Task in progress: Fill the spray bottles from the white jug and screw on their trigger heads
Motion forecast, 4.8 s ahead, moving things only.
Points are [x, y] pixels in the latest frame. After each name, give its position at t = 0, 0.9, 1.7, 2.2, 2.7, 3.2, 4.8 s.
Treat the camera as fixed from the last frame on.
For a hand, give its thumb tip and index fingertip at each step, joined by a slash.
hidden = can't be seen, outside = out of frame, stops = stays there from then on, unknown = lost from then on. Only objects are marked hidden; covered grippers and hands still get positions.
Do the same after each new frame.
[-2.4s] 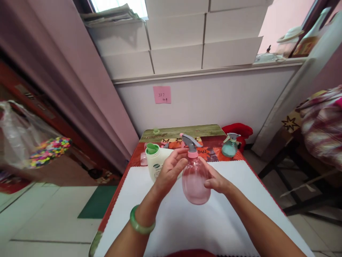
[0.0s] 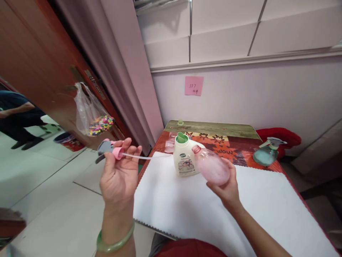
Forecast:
pink spray bottle: [213, 167] [202, 135] [198, 127] [194, 123] [190, 122] [187, 121] hidden
grey and pink trigger head: [108, 149] [133, 172] [134, 175] [136, 176] [138, 175] [136, 173] [140, 159]
left hand: [108, 150]/[120, 144] [141, 177]/[141, 170] [140, 177]/[142, 173] [142, 178]/[144, 173] [141, 179]/[141, 175] [137, 180]/[134, 179] [139, 164]/[142, 155]
right hand: [207, 181]/[221, 160] [208, 141]/[207, 125] [204, 133]/[201, 117] [198, 129]/[192, 110] [194, 127]/[185, 105] [191, 127]/[182, 105] unknown

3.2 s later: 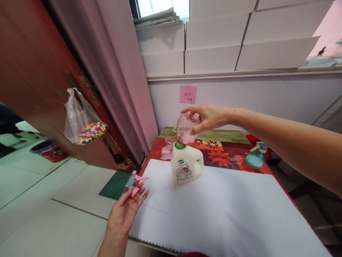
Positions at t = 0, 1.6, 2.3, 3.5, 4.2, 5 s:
pink spray bottle: [186, 128] hidden [199, 203] [193, 224] [194, 226] [168, 223]
grey and pink trigger head: [133, 183] [138, 167] [157, 173] [167, 197] [163, 198] [151, 192]
left hand: [134, 190]/[132, 189] [137, 173]/[140, 163] [157, 173]/[162, 170] [170, 200]/[176, 198] [167, 203]/[173, 201] [171, 219]/[163, 204]

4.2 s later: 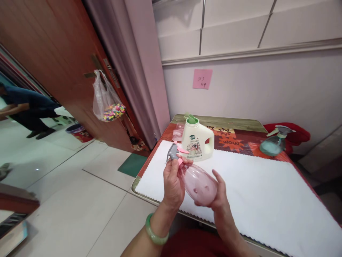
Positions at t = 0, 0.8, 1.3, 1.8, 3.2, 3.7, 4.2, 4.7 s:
pink spray bottle: [200, 184] [176, 182] [172, 162] [168, 150] hidden hidden hidden hidden
grey and pink trigger head: [174, 153] [162, 155] [173, 147] [181, 142] [194, 137] stops
white jug with green spout: [197, 141] [197, 141] [197, 141] hidden [184, 151] [184, 141] [193, 141] [178, 147]
left hand: [177, 158]/[182, 159] [179, 176]/[172, 168] unknown
right hand: [210, 193]/[207, 173] [189, 182]/[181, 187] [211, 128]/[208, 133] unknown

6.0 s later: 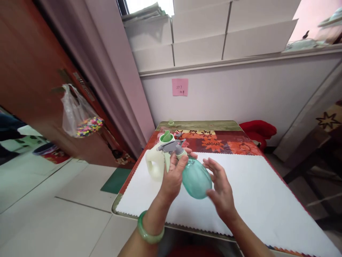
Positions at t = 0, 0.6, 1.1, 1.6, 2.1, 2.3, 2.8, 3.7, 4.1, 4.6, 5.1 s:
teal spray bottle: [197, 179] [186, 187] [182, 187] [189, 183] [200, 173] [202, 172] [215, 167] [202, 139] [194, 136] [188, 133] [185, 126]
grey and pale green trigger head: [173, 148] [163, 152] [154, 158] [122, 151] [133, 151] [140, 145] [143, 157] [153, 174] [140, 174] stops
white jug with green spout: [159, 160] [159, 160] [159, 160] [159, 160] [159, 160] [159, 160] [168, 153] [180, 161] stops
left hand: [187, 155]/[190, 151] [174, 157]/[179, 157] [163, 161]/[171, 159] [133, 147]/[145, 147] [140, 148]/[144, 153] [145, 145]/[148, 151] [149, 155]/[161, 156] [163, 179]/[168, 176] [153, 176]/[159, 177] [150, 178]/[157, 178] [150, 178]/[158, 179]
right hand: [205, 183]/[206, 162] [197, 184]/[184, 180] [195, 176]/[175, 187] [184, 200]/[200, 176] [209, 179]/[201, 169] [211, 177]/[204, 168] [224, 172]/[217, 161] [203, 142]/[210, 130] [193, 141]/[202, 125] [183, 140]/[195, 120] [176, 129]/[190, 111]

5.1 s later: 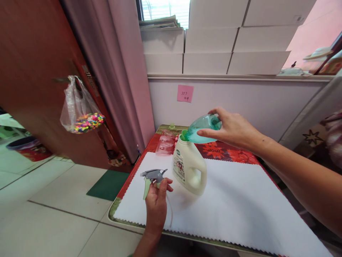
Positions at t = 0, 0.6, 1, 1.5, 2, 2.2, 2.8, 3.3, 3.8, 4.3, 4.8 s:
teal spray bottle: [203, 129] [197, 122] [191, 119] [191, 119] [193, 120] [195, 119] [223, 139] [221, 192] [204, 187] [202, 194] [205, 194]
grey and pale green trigger head: [153, 176] [155, 175] [159, 172] [161, 170] [162, 169] [160, 169] [151, 155] [153, 151] [171, 159] [165, 160] [176, 164]
left hand: [164, 179]/[169, 181] [165, 178]/[167, 179] [169, 178]/[165, 174] [170, 176]/[168, 174] [170, 175]/[168, 175] [166, 173]/[169, 172] [149, 154]/[159, 153] [152, 148]/[161, 147] [175, 158]/[183, 158] [172, 161]/[180, 160] [183, 166]/[189, 165]
right hand: [199, 131]/[208, 115] [187, 121]/[198, 112] [179, 117]/[188, 111] [180, 116]/[188, 110] [181, 115]/[191, 110] [184, 116]/[195, 113] [235, 137]/[224, 132] [228, 206]/[229, 179] [201, 207]/[218, 179] [199, 206]/[213, 200] [204, 202]/[211, 197]

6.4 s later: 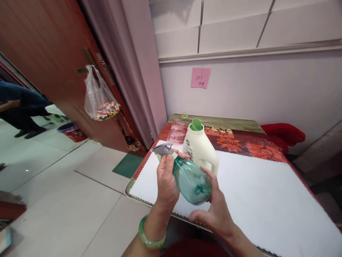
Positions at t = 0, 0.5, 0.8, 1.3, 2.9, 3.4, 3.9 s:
teal spray bottle: [192, 181] [176, 170] [155, 152] [157, 140] hidden [175, 143] [175, 143]
grey and pale green trigger head: [164, 150] [168, 140] [152, 133] [176, 135] hidden hidden hidden
left hand: [173, 155]/[177, 153] [175, 189]/[177, 166] [162, 164]/[155, 151] [160, 150]/[161, 137] unknown
right hand: [191, 208]/[201, 168] [197, 177]/[176, 189] [187, 176]/[177, 186] [213, 196]/[215, 194] [212, 195]/[213, 194] [213, 174]/[224, 163] [203, 163]/[206, 161]

